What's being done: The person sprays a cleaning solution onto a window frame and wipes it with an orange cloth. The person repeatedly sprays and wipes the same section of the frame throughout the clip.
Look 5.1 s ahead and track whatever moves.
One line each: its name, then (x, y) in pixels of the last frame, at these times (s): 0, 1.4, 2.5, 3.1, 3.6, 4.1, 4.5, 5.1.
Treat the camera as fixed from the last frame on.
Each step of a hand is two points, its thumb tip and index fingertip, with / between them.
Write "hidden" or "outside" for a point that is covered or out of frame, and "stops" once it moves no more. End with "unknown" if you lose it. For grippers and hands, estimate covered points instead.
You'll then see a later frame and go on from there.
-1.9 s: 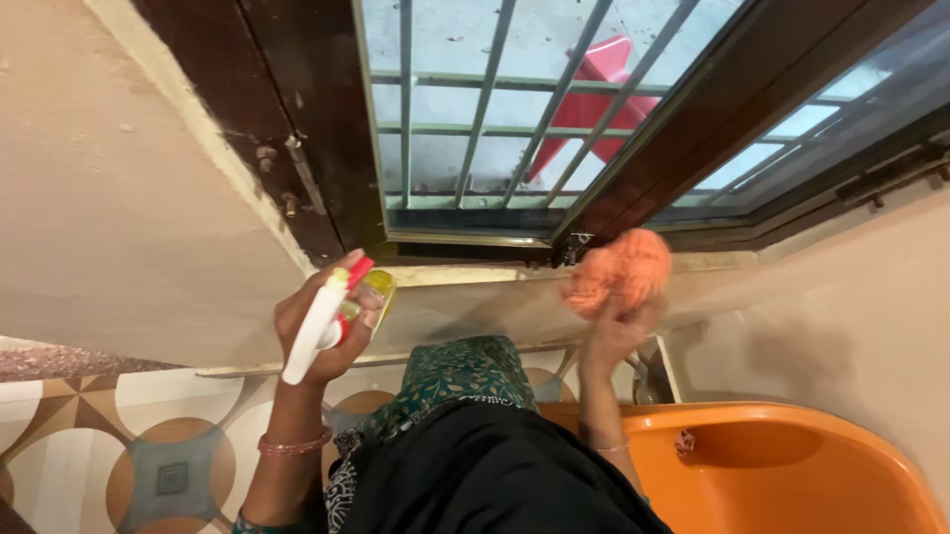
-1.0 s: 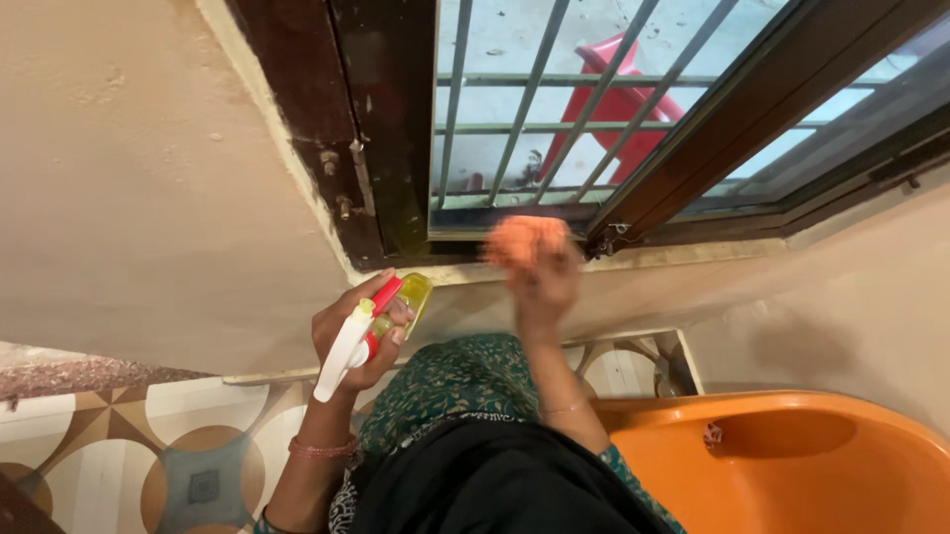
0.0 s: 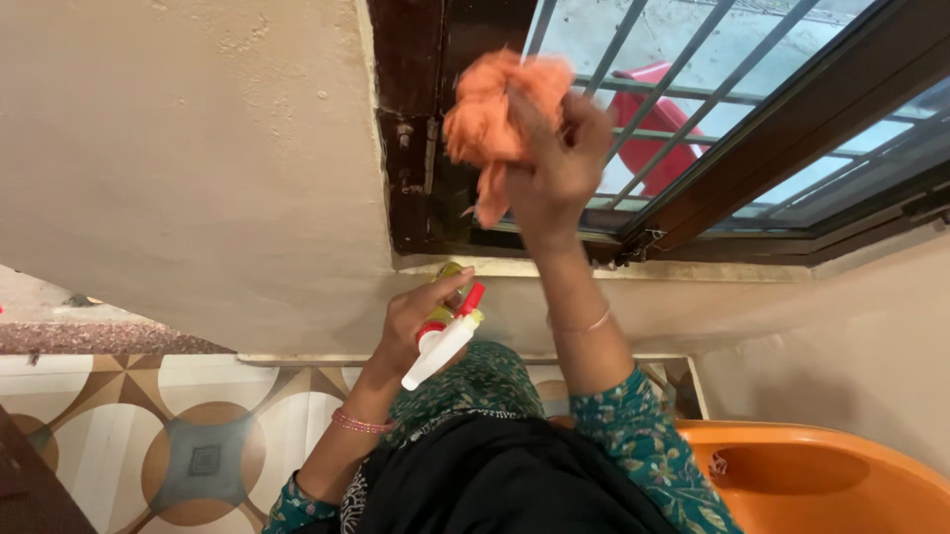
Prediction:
spray bottle with white and red trigger head: (441, 326) (429, 327) (441, 322) (599, 331) (692, 339) (757, 306) (764, 314) (751, 323)
orange cloth: (502, 116) (587, 125) (584, 244) (866, 170) (756, 248) (893, 233) (844, 211) (849, 253)
left hand: (470, 335)/(466, 274) (458, 321)/(458, 273) (473, 315)/(471, 264) (624, 337)/(644, 290) (718, 344)/(743, 300) (777, 317)/(802, 262) (784, 328)/(801, 273) (772, 327)/(788, 277)
right hand: (517, 144)/(522, 99) (589, 123)/(593, 107) (582, 241)/(584, 228) (865, 161)/(902, 147) (763, 240)/(755, 241) (868, 208)/(849, 230) (841, 217)/(823, 231) (824, 254)/(858, 247)

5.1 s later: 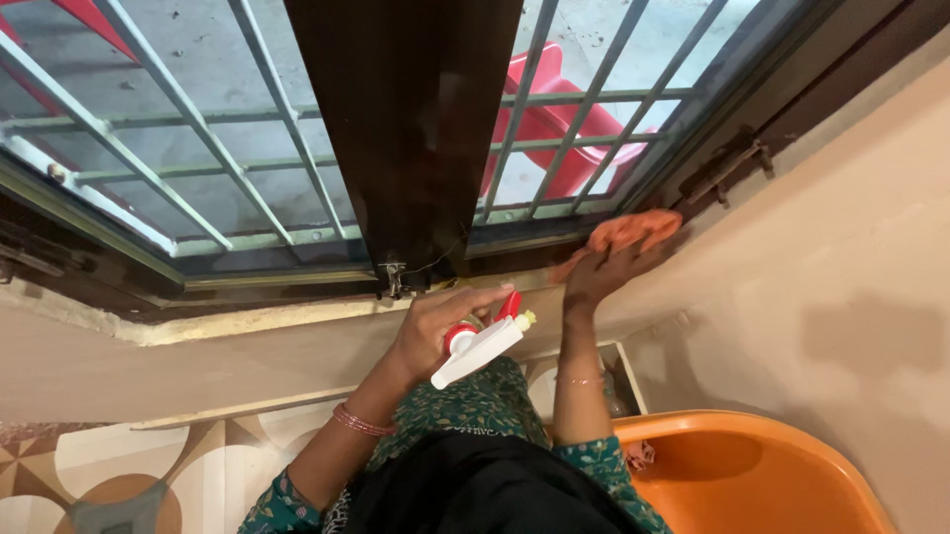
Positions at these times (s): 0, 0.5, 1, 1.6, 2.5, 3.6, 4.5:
spray bottle with white and red trigger head: (472, 344) (383, 381) (279, 396) (110, 408) (25, 443) (22, 455) (75, 375)
orange cloth: (631, 233) (463, 279) (440, 296) (361, 316) (213, 293) (97, 236) (166, 170)
left hand: (502, 343)/(508, 284) (415, 369)/(414, 321) (306, 393)/(306, 345) (156, 392)/(127, 343) (75, 425)/(49, 383) (72, 438)/(51, 406) (123, 362)/(83, 302)
right hand: (607, 236)/(639, 224) (460, 271)/(477, 267) (419, 295)/(444, 272) (369, 332)/(383, 303) (210, 303)/(198, 291) (103, 252)/(79, 241) (165, 180)/(161, 158)

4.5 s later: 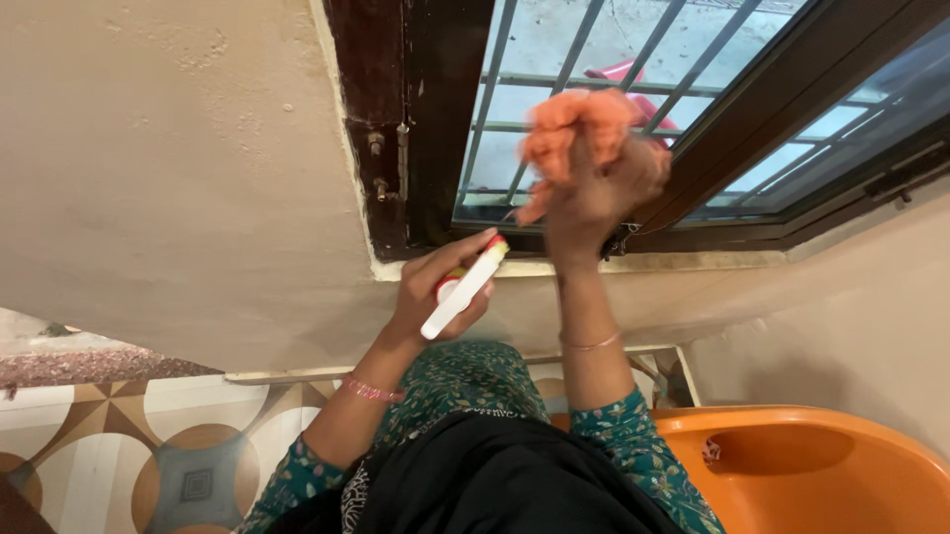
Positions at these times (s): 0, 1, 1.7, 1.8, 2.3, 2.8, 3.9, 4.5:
spray bottle with white and red trigger head: (460, 289) (492, 275) (595, 271) (593, 267) (614, 288) (637, 295) (711, 290) (705, 283)
orange cloth: (576, 133) (645, 166) (681, 187) (758, 155) (630, 264) (654, 274) (771, 230) (698, 223)
left hand: (487, 285)/(487, 231) (515, 278)/(529, 224) (613, 276)/(628, 227) (612, 273)/(628, 226) (631, 291)/(642, 243) (657, 291)/(665, 246) (725, 295)/(736, 245) (720, 281)/(731, 238)
right hand: (567, 142)/(579, 124) (648, 169)/(643, 153) (702, 178)/(685, 178) (794, 160)/(796, 145) (623, 268)/(624, 261) (654, 284)/(660, 261) (810, 209)/(808, 204) (669, 243)/(685, 223)

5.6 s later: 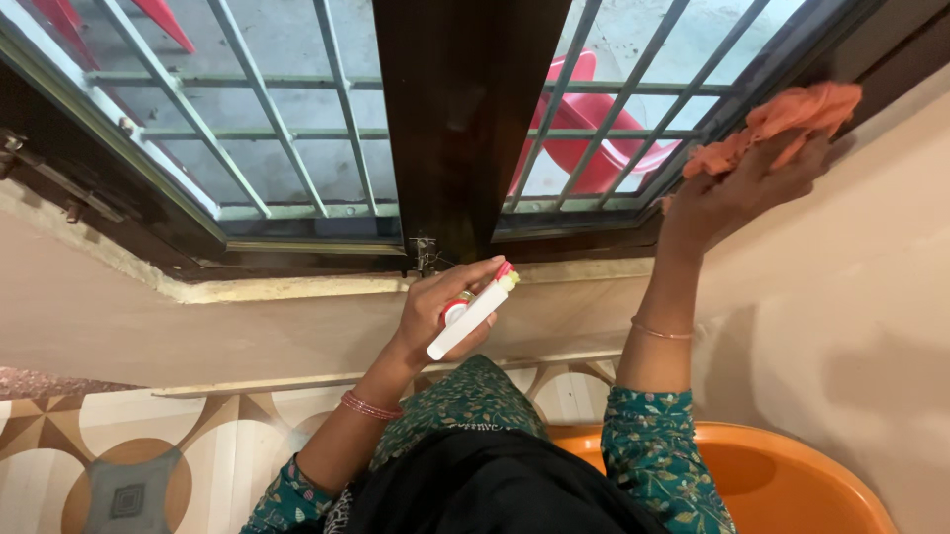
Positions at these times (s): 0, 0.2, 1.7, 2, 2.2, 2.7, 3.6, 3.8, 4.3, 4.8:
spray bottle with white and red trigger head: (465, 313) (462, 313) (134, 348) (97, 339) (88, 341) (63, 342) (123, 326) (146, 321) (141, 318) (154, 327)
orange cloth: (779, 125) (707, 184) (354, 265) (232, 249) (237, 253) (195, 237) (232, 76) (263, 149) (239, 142) (260, 223)
left hand: (491, 312)/(496, 259) (489, 312)/(496, 259) (178, 328)/(140, 274) (145, 325)/(105, 267) (136, 330)/(102, 265) (115, 328)/(82, 271) (163, 324)/(129, 258) (181, 324)/(158, 255) (177, 320)/(154, 255) (191, 331)/(161, 262)
right hand: (754, 138)/(821, 117) (658, 201)/(732, 177) (368, 295)/(362, 262) (237, 280)/(219, 260) (251, 287)/(229, 264) (197, 251)/(174, 233) (226, 84)/(231, 77) (248, 155)/(263, 156) (233, 148)/(241, 122) (235, 245)/(226, 231)

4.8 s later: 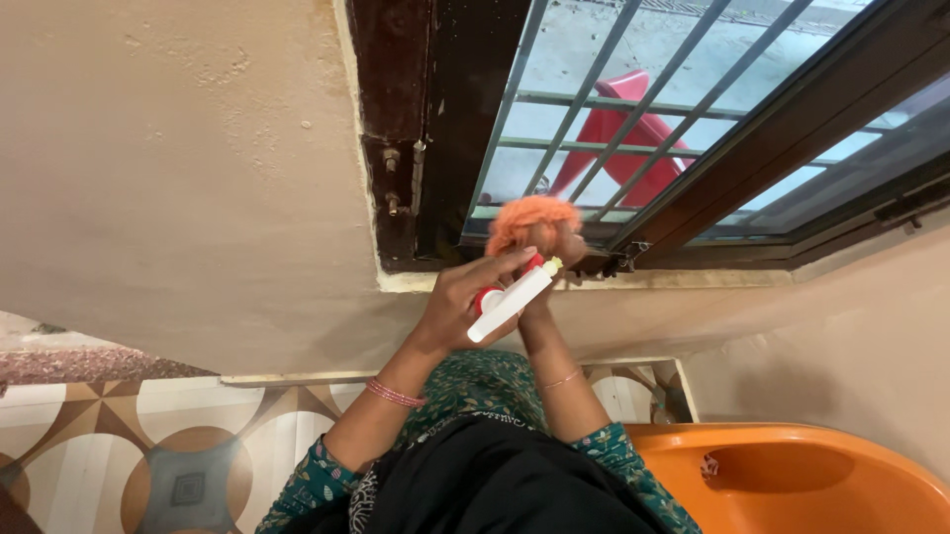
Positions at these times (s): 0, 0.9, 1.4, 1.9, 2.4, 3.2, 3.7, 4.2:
orange cloth: (533, 224) (512, 228) (657, 167) (534, 162) (573, 217) (594, 215) (644, 129) (512, 227)
right hand: (500, 241)/(506, 229) (489, 238)/(508, 226) (615, 173)/(670, 153) (516, 174)/(534, 149) (549, 221)/(574, 214) (577, 216)/(583, 213) (615, 141)/(642, 120) (487, 244)/(495, 228)

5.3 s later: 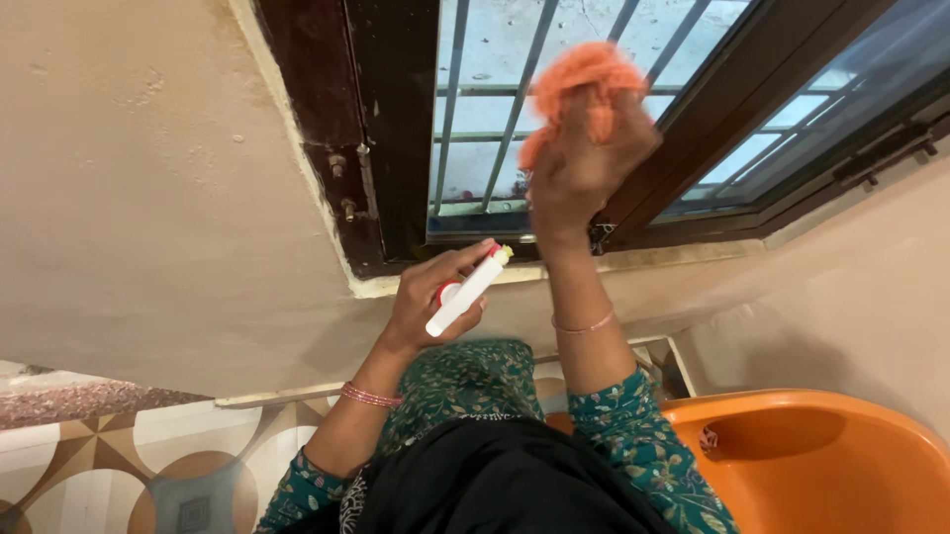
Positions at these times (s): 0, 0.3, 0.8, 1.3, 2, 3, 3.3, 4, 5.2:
spray bottle with white and red trigger head: (460, 292) (455, 307) (449, 325) (446, 335) (426, 357) (464, 318) (464, 318) (464, 320) (531, 308)
orange cloth: (585, 95) (467, 205) (458, 123) (459, 229) (447, 238) (513, 97) (534, 183) (587, 179) (602, 290)
left hand: (483, 298)/(487, 240) (478, 309)/(488, 256) (479, 330)/(487, 276) (478, 340)/(483, 287) (456, 362)/(461, 308) (489, 337)/(498, 272) (491, 329)/(502, 271) (494, 330)/(505, 272) (556, 311)/(565, 256)
right hand: (556, 117)/(580, 84) (452, 221)/(439, 209) (437, 149)/(423, 134) (437, 250)/(420, 241) (421, 259)/(411, 250) (498, 109)/(496, 82) (505, 189)/(512, 161) (572, 202)/(589, 167) (614, 293)/(616, 277)

